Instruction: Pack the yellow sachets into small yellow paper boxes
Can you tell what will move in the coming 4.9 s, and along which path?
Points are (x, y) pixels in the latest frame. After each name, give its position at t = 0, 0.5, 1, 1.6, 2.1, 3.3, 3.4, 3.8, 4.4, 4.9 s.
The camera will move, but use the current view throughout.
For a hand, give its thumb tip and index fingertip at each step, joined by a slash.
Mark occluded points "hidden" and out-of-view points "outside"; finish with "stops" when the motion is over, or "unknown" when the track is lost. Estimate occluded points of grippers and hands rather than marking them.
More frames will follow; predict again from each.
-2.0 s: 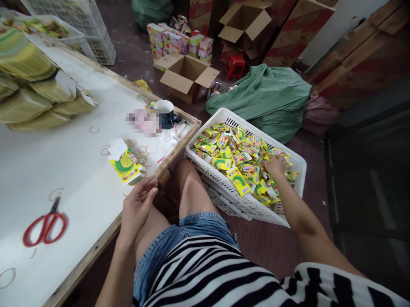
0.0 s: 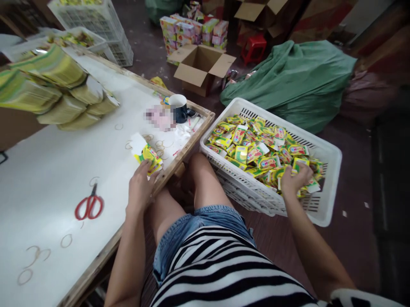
small yellow paper box: (147, 154) (163, 162) (180, 190) (183, 188) (184, 193) (187, 197) (187, 196) (186, 195) (190, 196) hidden
left hand: (159, 171)/(154, 160) (161, 185)/(165, 178) (171, 194)/(183, 181) (180, 192)/(170, 180) (181, 201)/(173, 178) (186, 200)/(182, 181) (186, 200)/(182, 181) (185, 199)/(180, 181) (187, 196)/(183, 178) (153, 172)/(152, 165)
right hand: (289, 168)/(294, 163) (183, 167)/(179, 172) (188, 189)/(190, 184) (187, 192)/(191, 190) (190, 194)/(185, 175) (190, 190)/(188, 179) (190, 190)/(187, 179) (187, 189)/(184, 177) (193, 180)/(192, 178) (224, 168)/(224, 163)

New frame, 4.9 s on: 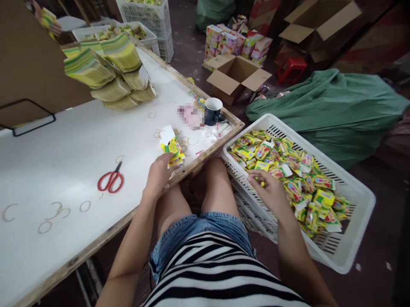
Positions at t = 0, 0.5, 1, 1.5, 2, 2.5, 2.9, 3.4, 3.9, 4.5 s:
small yellow paper box: (171, 147) (207, 171) (202, 188) (204, 186) (208, 199) (206, 195) (207, 194) (218, 196) hidden hidden
small yellow paper box: hidden (172, 148) (172, 148) (172, 148) (172, 148) (172, 148) (172, 148) (172, 148) (171, 148) (207, 176)
left hand: (176, 163)/(176, 156) (192, 190)/(199, 186) (196, 191)/(210, 182) (203, 185)/(201, 179) (205, 202)/(202, 184) (205, 196)/(202, 179) (207, 196)/(206, 178) (216, 193)/(213, 176) (175, 165)/(177, 158) (200, 195)/(197, 176)
right hand: (250, 177)/(248, 172) (214, 173)/(209, 175) (210, 187)/(209, 183) (209, 188)/(210, 192) (213, 186)/(209, 186) (214, 182)/(209, 179) (208, 188)/(208, 178) (223, 180)/(219, 180) (242, 174)/(240, 171) (214, 180)/(212, 177)

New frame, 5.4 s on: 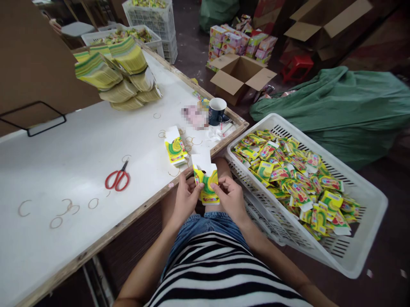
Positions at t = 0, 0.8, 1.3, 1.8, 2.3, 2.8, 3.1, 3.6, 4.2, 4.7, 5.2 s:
small yellow paper box: (207, 182) (212, 195) (210, 191) (209, 192) (262, 170) hidden hidden hidden hidden hidden hidden
small yellow paper box: (176, 148) (176, 148) (176, 148) (176, 148) (174, 147) (177, 148) (217, 169) (203, 186) (206, 179) (212, 201) (210, 191)
left hand: (205, 185)/(197, 171) (210, 198)/(208, 178) (209, 195)/(209, 173) (210, 193)/(207, 174) (178, 163)/(179, 155) (176, 166)/(183, 163) (205, 193)/(208, 182) (198, 191)/(209, 183) (205, 184)/(190, 166) (209, 199)/(206, 180) (209, 192)/(206, 176)
right hand: (210, 185)/(213, 185) (223, 176)/(217, 171) (213, 186)/(212, 175) (212, 183)/(209, 175) (253, 166)/(253, 160) (221, 170)/(212, 173) (215, 177)/(212, 174) (208, 185)/(210, 178) (209, 182)/(214, 174) (217, 182)/(215, 188) (215, 184)/(211, 175)

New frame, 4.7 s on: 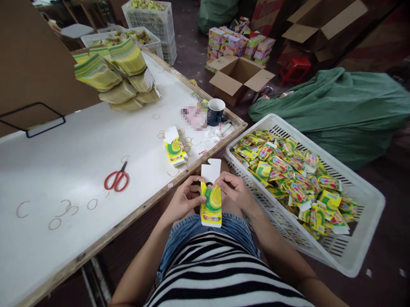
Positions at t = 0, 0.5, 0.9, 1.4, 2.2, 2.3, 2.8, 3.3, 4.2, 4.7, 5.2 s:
small yellow paper box: (211, 200) (209, 190) (209, 191) (209, 192) (267, 174) stops
small yellow paper box: (174, 148) (174, 148) (174, 148) (174, 148) (174, 146) (173, 145) (207, 180) (201, 183) (207, 191) stops
left hand: (208, 199)/(205, 180) (208, 192)/(206, 176) (209, 190)/(207, 174) (208, 189)/(205, 173) (174, 159)/(178, 160) (170, 158)/(176, 158) (201, 189)/(201, 173) (198, 188)/(206, 179) (205, 197)/(202, 177) (205, 194)/(203, 175) (207, 194)/(206, 175)
right hand: (216, 182)/(214, 188) (215, 184)/(211, 175) (213, 184)/(212, 174) (212, 182)/(210, 173) (235, 168)/(232, 168) (226, 170)/(221, 171) (210, 181)/(210, 178) (206, 183)/(208, 177) (213, 181)/(209, 178) (217, 178)/(209, 176) (209, 188)/(207, 176)

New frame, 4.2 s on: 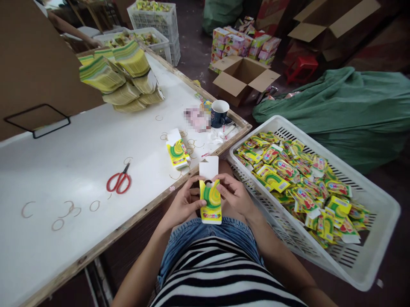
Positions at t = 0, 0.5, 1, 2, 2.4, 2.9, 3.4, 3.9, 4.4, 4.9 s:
small yellow paper box: (210, 197) (210, 198) (210, 197) (264, 171) (265, 176) stops
small yellow paper box: (177, 150) (177, 150) (177, 150) (177, 146) (176, 146) (175, 149) (188, 177) (197, 179) (200, 185) (204, 201)
left hand: (208, 203)/(204, 181) (208, 199)/(206, 179) (210, 199)/(209, 178) (182, 162)/(180, 151) (183, 163)/(183, 158) (182, 170)/(188, 166) (182, 179)/(188, 169) (195, 182)/(194, 174) (200, 190)/(189, 172) (202, 202)/(195, 182)
right hand: (216, 186)/(212, 182) (220, 182)/(212, 181) (212, 192)/(210, 179) (264, 166)/(261, 162) (224, 169)/(221, 167) (185, 160)/(185, 154) (198, 181)/(198, 177) (203, 185)/(206, 188) (205, 187)/(209, 171) (208, 184)/(206, 188)

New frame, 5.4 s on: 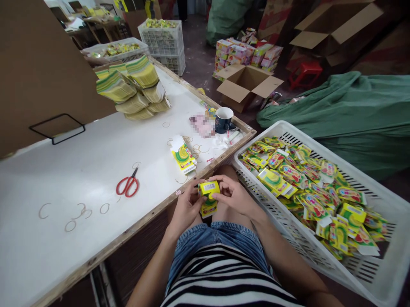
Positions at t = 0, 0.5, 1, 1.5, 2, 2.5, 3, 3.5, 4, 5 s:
small yellow paper box: (209, 196) (210, 199) (218, 201) (288, 171) stops
small yellow paper box: (183, 155) (183, 155) (183, 155) (180, 154) (182, 156) (182, 155) (195, 174) (197, 186) (198, 188) (203, 200)
left hand: (208, 198)/(205, 183) (211, 199)/(208, 182) (217, 197)/(216, 180) (185, 165)/(172, 156) (183, 167)/(179, 158) (186, 168)/(188, 166) (191, 182)/(187, 169) (196, 187)/(202, 184) (202, 193)/(189, 171) (205, 202)/(202, 182)
right hand: (214, 193)/(210, 181) (212, 194)/(210, 182) (224, 187)/(221, 182) (239, 172)/(238, 170) (203, 171)/(200, 170) (193, 170)/(191, 170) (208, 177)/(207, 172) (206, 190)/(206, 190) (207, 190)/(209, 173) (217, 182)/(212, 174)

